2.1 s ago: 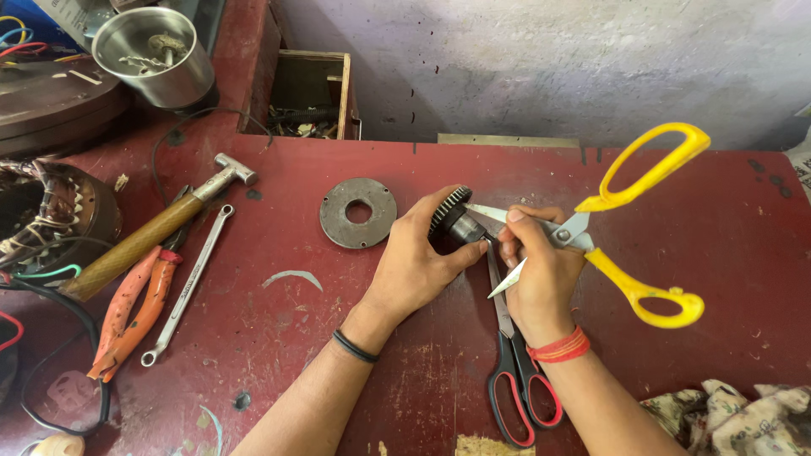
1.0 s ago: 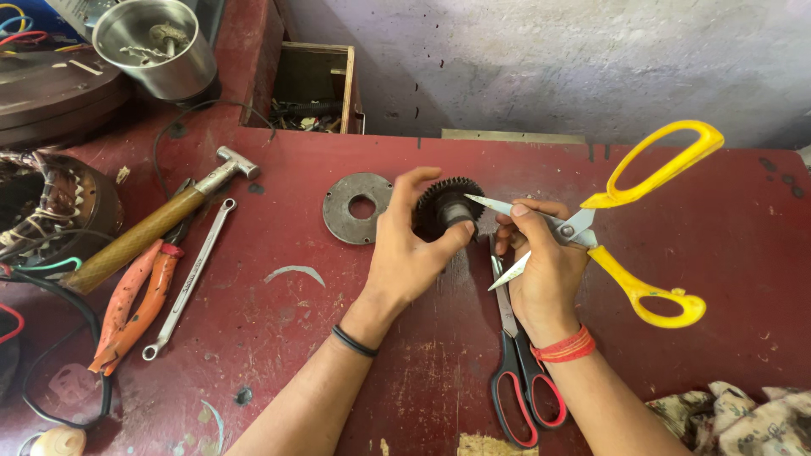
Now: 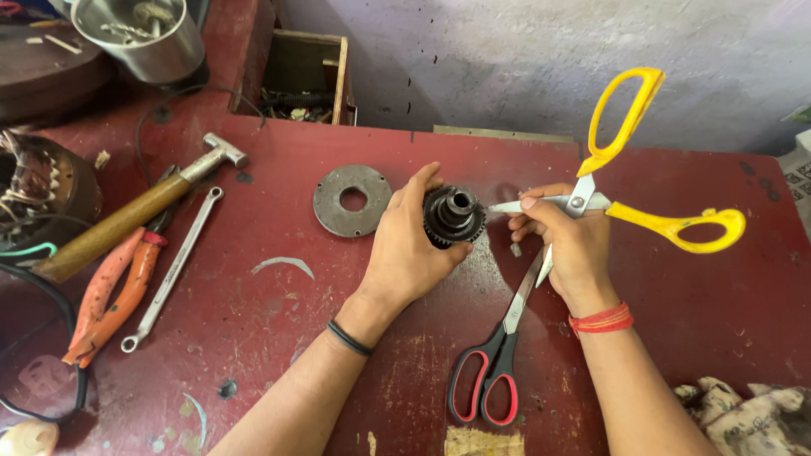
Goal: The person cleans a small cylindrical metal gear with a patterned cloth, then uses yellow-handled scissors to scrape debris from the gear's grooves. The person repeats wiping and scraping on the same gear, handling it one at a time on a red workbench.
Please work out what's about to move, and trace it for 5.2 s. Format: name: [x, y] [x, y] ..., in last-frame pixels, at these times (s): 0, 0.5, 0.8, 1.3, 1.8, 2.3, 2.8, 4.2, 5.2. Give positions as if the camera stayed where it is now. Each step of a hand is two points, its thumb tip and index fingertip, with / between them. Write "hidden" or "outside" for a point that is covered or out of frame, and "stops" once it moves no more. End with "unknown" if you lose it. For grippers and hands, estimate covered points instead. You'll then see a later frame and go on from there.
yellow-handled scissors: [584, 200] [583, 210] [584, 217] [584, 232] [581, 232] [581, 230] [578, 229] [586, 227] [587, 229]
left hand: [466, 249]/[435, 167] [465, 247]/[433, 174] [466, 246]/[434, 176] [471, 245]/[445, 171] [473, 247]/[450, 178] [471, 245]/[454, 178] [473, 247]/[450, 167] [470, 245]/[458, 173] [472, 243]/[465, 178]
right hand: [532, 203]/[530, 200] [528, 212]/[528, 212] [527, 218]/[527, 217] [530, 225]/[530, 224] [528, 227]/[526, 227] [525, 227]/[523, 226] [524, 227]/[521, 227] [533, 220]/[531, 221] [531, 220]/[527, 216]

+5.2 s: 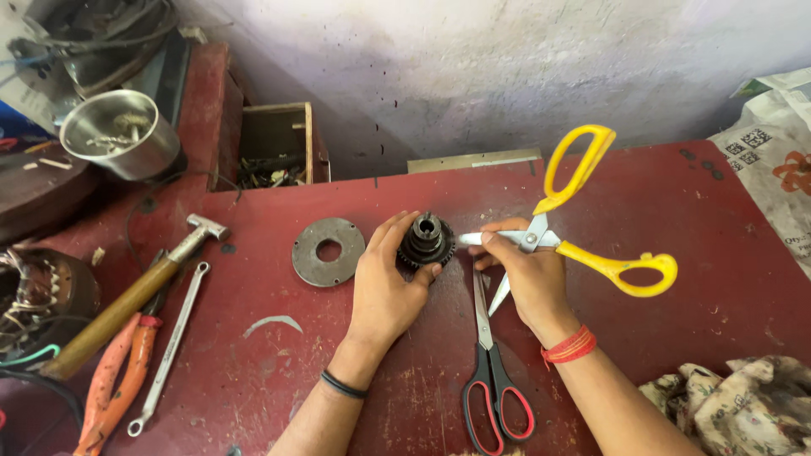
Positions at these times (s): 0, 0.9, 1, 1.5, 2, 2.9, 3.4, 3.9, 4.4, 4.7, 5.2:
right hand: [488, 237]/[484, 233] [481, 247]/[491, 244] [481, 247]/[490, 244] [478, 250]/[486, 246] [474, 250]/[483, 246] [474, 243]/[481, 239] [477, 241]/[484, 237] [481, 237]/[487, 235] stops

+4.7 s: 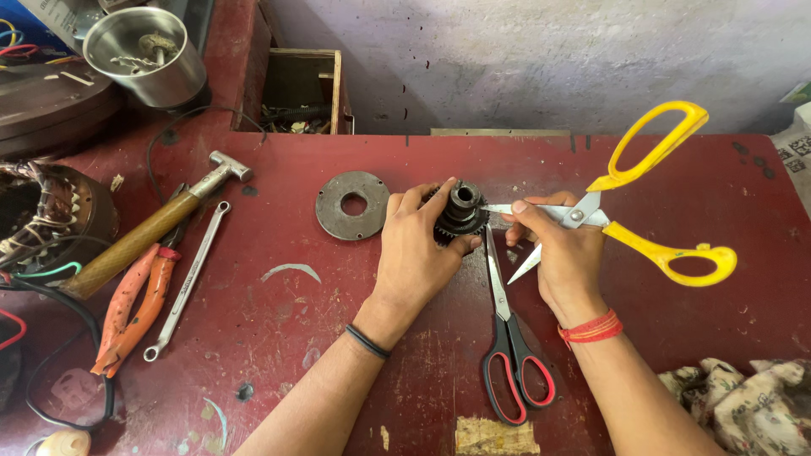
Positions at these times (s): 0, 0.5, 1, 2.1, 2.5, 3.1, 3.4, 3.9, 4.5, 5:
yellow-handled scissors: [585, 214] [583, 215] [582, 218] [583, 228] [587, 225] [586, 225] [586, 227] stops

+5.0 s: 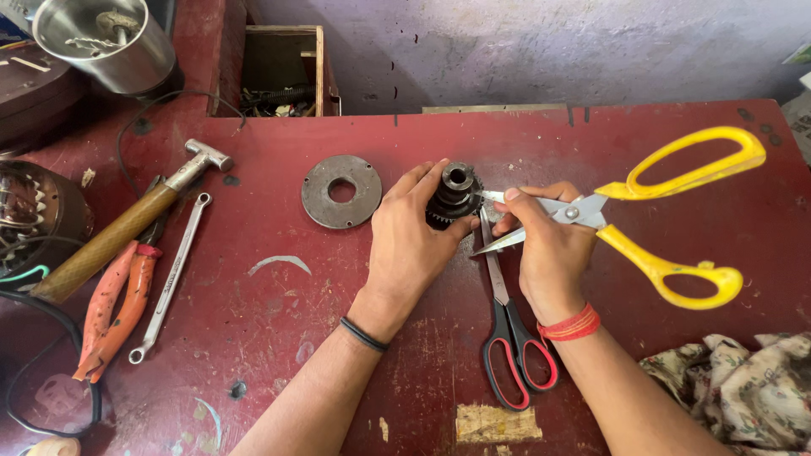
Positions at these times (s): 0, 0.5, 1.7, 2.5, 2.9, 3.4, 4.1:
left hand: [474, 222]/[441, 158] [474, 220]/[442, 159] [470, 228]/[445, 160] [471, 224]/[442, 161] [456, 224]/[443, 151] [469, 224]/[444, 158] [458, 224]/[444, 152]

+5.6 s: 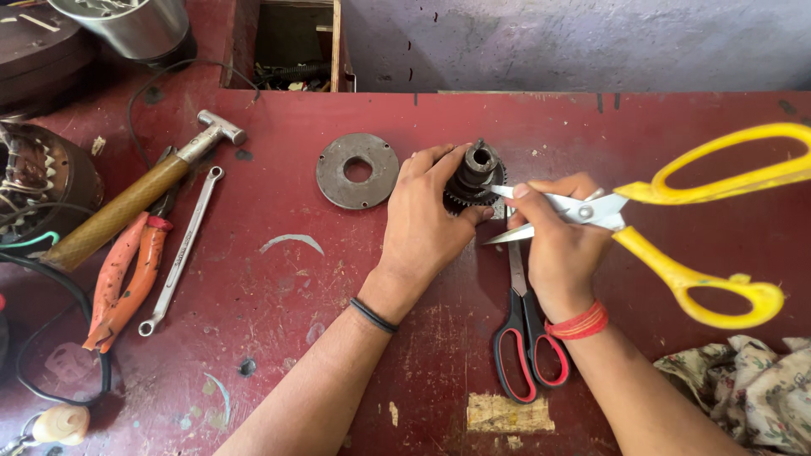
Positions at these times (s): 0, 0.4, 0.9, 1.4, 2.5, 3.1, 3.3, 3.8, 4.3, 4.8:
yellow-handled scissors: [599, 212] [613, 198] [604, 201] [614, 205] [615, 188] [613, 194] [614, 193] stops
right hand: [520, 192]/[536, 192] [539, 174]/[556, 175] [531, 180]/[545, 182] [537, 180]/[554, 183] [526, 175]/[532, 171] [523, 176]/[533, 174] [524, 176]/[534, 174] [525, 174]/[536, 169] stops

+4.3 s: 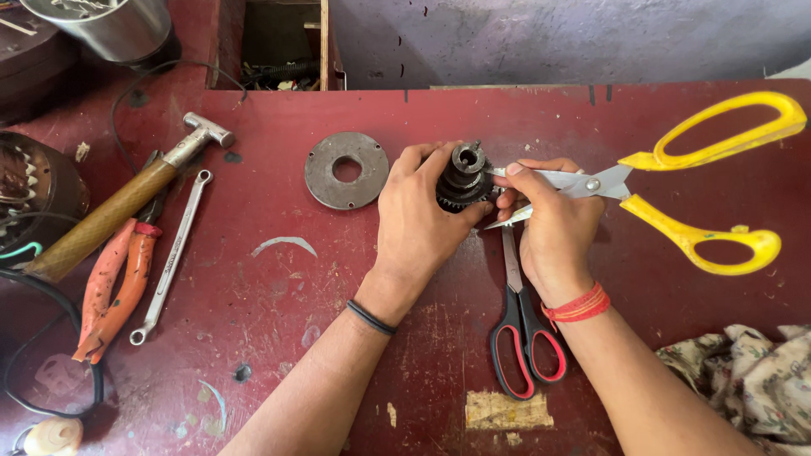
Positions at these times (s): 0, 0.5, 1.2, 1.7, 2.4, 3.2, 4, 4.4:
yellow-handled scissors: [607, 184] [607, 183] [608, 191] [609, 189] [599, 186] [600, 184] [636, 154] [587, 190]
black and red scissors: [516, 291] [516, 291] [516, 291] [516, 291] [516, 291] [514, 314] [651, 439] [651, 439]
left hand: [476, 206]/[453, 144] [479, 208]/[452, 143] [468, 210]/[458, 135] [478, 205]/[456, 140] [473, 207]/[453, 140] [471, 209]/[455, 136] outside outside
right hand: [516, 169]/[525, 167] [518, 169]/[528, 163] [519, 176]/[527, 172] [515, 176]/[524, 174] [505, 179]/[516, 176] [513, 172]/[522, 180] [562, 156]/[582, 137] [543, 198]/[538, 184]

